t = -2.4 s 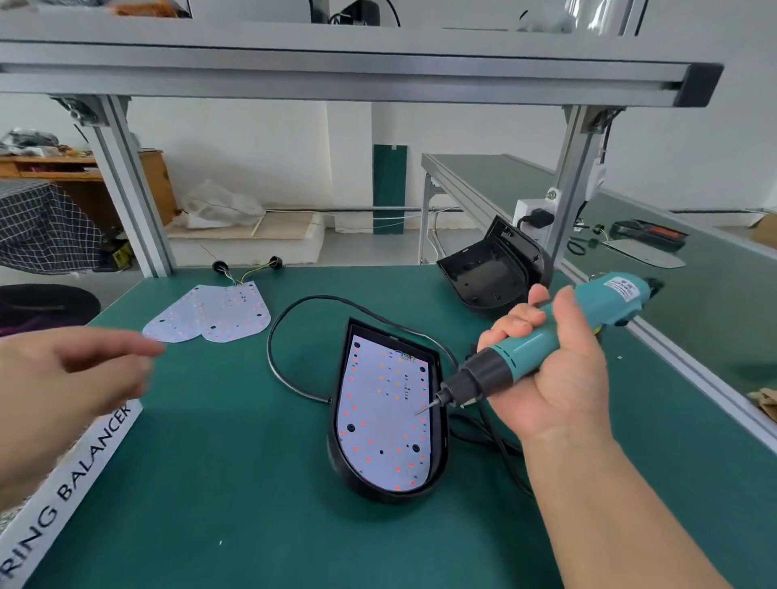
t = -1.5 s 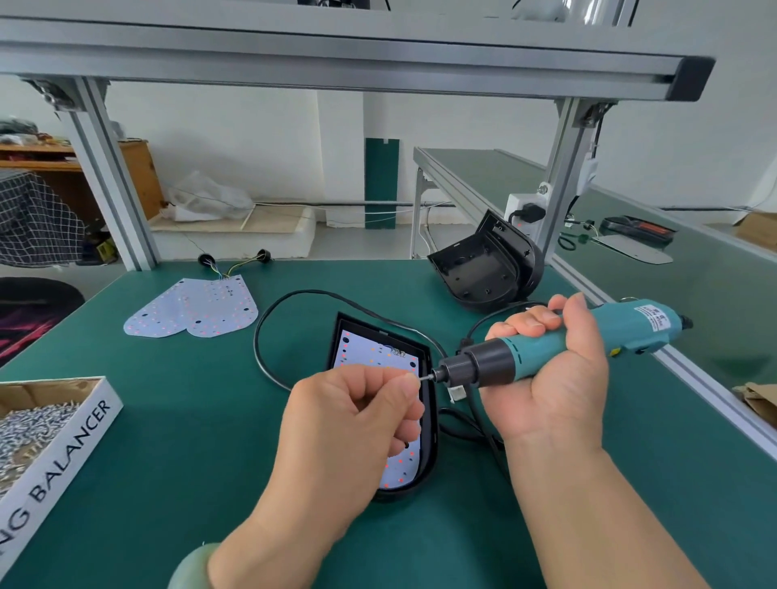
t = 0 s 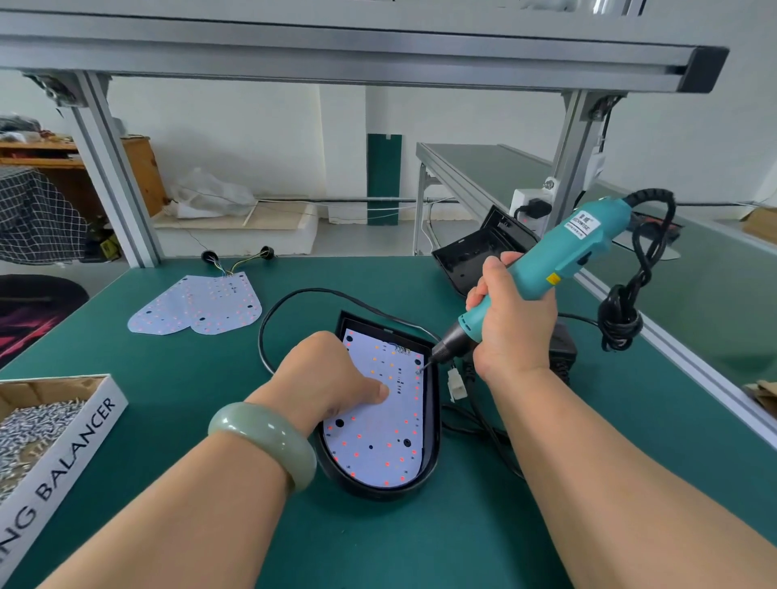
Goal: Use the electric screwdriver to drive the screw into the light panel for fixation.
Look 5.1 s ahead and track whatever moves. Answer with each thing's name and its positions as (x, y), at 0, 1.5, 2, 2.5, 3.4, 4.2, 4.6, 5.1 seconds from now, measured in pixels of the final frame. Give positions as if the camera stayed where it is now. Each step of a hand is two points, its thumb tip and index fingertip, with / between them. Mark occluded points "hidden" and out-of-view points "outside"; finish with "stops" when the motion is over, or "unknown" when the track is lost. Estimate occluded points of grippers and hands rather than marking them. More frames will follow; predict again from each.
teal electric screwdriver: (534, 274) (576, 321) (578, 322) (588, 329) (579, 330) (579, 305) (495, 267) (463, 252)
small silver screw: hidden hidden hidden hidden (411, 354) (400, 339) (360, 347) (349, 351)
right hand: (487, 260)/(504, 261) (529, 281)/(542, 290) (536, 281)/(544, 296) (570, 276)/(573, 299) (567, 273)/(566, 297) (556, 251)/(557, 275) (450, 236)/(464, 247) (415, 234)/(427, 239)

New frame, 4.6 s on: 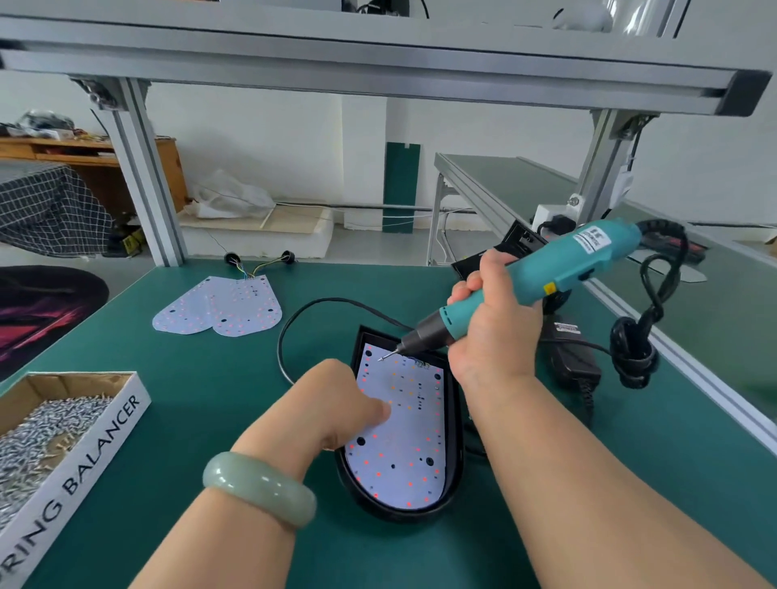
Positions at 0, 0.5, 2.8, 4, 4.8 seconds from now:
teal electric screwdriver: (524, 284) (484, 268) (636, 382) (631, 389) (581, 387)
small silver screw: hidden hidden hidden (434, 400) (404, 461)
left hand: (377, 405)/(344, 404) (379, 402)/(349, 406) (168, 354)/(171, 337) (414, 395)/(427, 409) (377, 425)/(344, 432)
right hand: (479, 251)/(493, 262) (443, 247)/(456, 253) (578, 315)/(591, 333) (606, 313)/(607, 341) (511, 323)/(531, 341)

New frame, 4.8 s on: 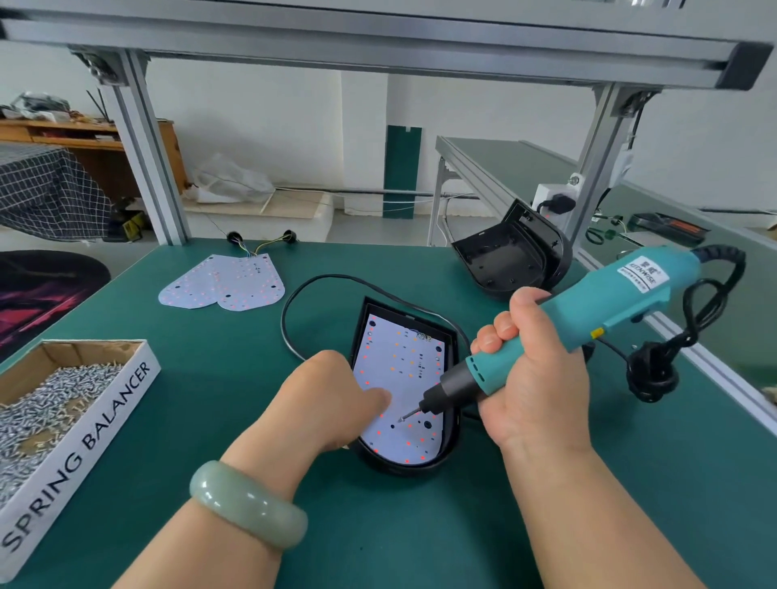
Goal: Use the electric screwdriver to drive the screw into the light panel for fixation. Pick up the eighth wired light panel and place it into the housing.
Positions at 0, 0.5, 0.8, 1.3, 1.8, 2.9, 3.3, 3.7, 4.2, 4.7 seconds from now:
teal electric screwdriver: (565, 323) (544, 318) (530, 304) (620, 265) (573, 322) (550, 338) stops
right hand: (507, 289)/(525, 303) (476, 293)/(488, 295) (452, 288)/(475, 305) (577, 226)/(571, 252) (535, 344)/(580, 322) unknown

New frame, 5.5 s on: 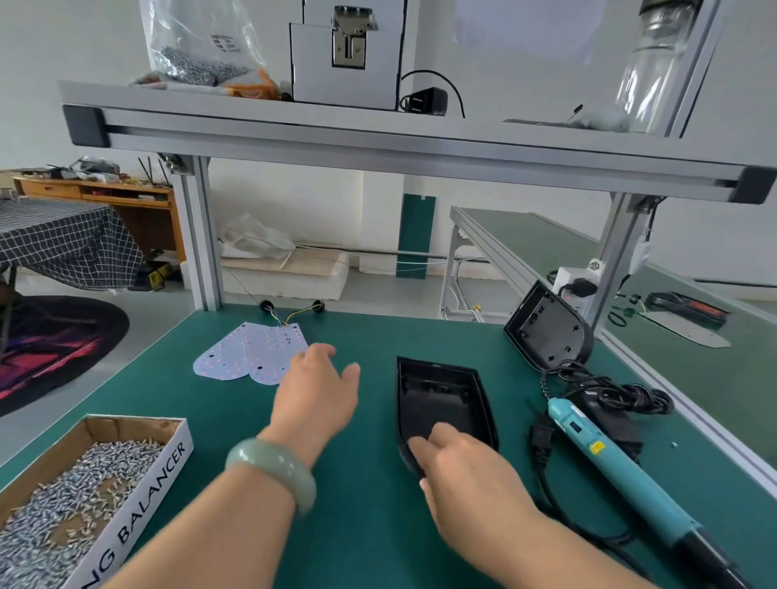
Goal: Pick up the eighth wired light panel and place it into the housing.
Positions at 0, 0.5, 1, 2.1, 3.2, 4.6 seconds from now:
white wired LED light panel: (277, 352) (290, 389) (307, 449) (487, 440) (416, 420) (339, 353)
left hand: (352, 355)/(329, 340) (351, 436)/(320, 419) (292, 401)/(280, 423) (342, 376)/(270, 256) (370, 383)/(399, 401) (304, 342)/(334, 328)
right hand: (426, 469)/(419, 462) (357, 435)/(359, 384) (310, 479)/(328, 495) (503, 439)/(484, 431) (437, 399)/(431, 375) (479, 400)/(478, 389)

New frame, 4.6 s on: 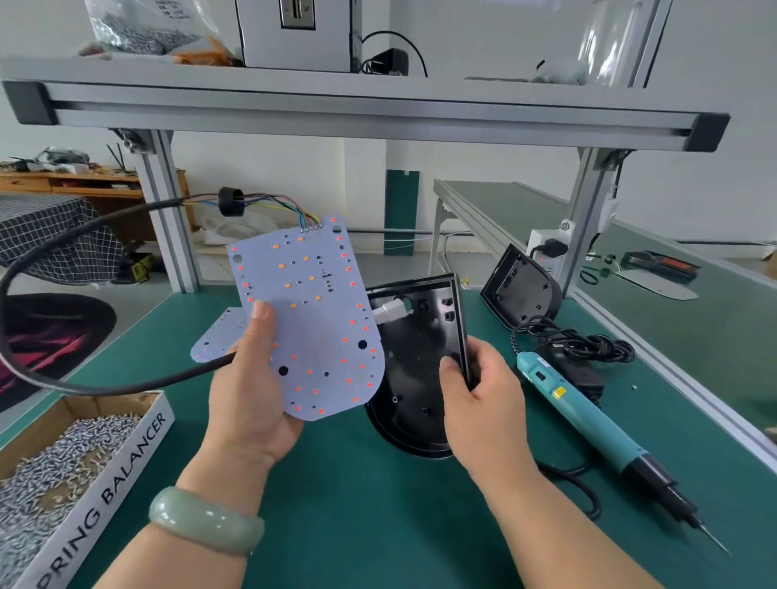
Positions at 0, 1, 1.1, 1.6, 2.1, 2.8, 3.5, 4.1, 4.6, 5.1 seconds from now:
black plastic housing: (419, 364) (412, 403) (404, 404) (387, 387) (337, 364) (418, 425) (412, 391) (382, 358) (370, 364) (379, 376)
white wired LED light panel: (310, 319) (390, 346) (386, 351) (359, 337) (303, 331) (382, 373) (362, 376) (370, 390) (381, 402) (390, 413)
left hand: (263, 303)/(296, 292) (392, 348)/(377, 337) (371, 353)/(388, 357) (327, 328)/(357, 343) (283, 323)/(305, 341) (348, 354)/(377, 392) (335, 358)/(348, 373) (336, 371)/(352, 392) (357, 383)/(360, 413) (362, 393)/(327, 432)
right hand: (442, 353)/(438, 341) (453, 336)/(404, 352) (465, 338)/(420, 339) (462, 350)/(472, 385) (650, 333)/(637, 342) (404, 381)/(383, 374) (506, 282)/(484, 332) (455, 277)/(537, 321) (393, 268)/(394, 298) (401, 332)/(412, 237)

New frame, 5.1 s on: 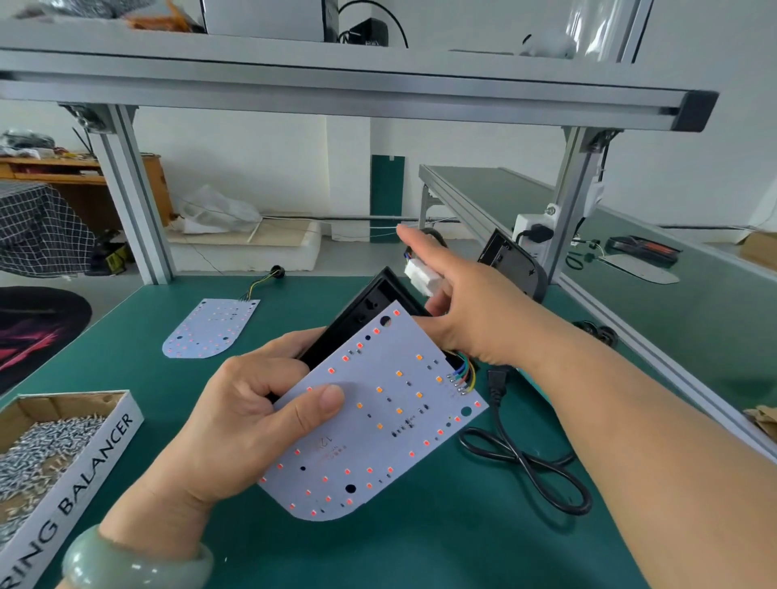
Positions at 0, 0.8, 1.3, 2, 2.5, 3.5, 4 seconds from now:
black plastic housing: (358, 370) (379, 417) (384, 432) (384, 409) (404, 416) (395, 420) (369, 406)
white wired LED light panel: (370, 410) (394, 434) (359, 385) (355, 372) (351, 406) (347, 401) (352, 395)
left hand: (338, 391)/(304, 431) (371, 409)/(317, 447) (325, 370)/(321, 397) (322, 348)/(348, 364) (330, 356)/(375, 382) (327, 340)/(355, 371) (315, 328)/(355, 366)
right hand: (381, 323)/(393, 222) (395, 352)/(397, 351) (446, 336)/(404, 351) (427, 366)/(434, 384) (426, 315)/(383, 340) (403, 312)/(395, 356) (416, 306)/(396, 320)

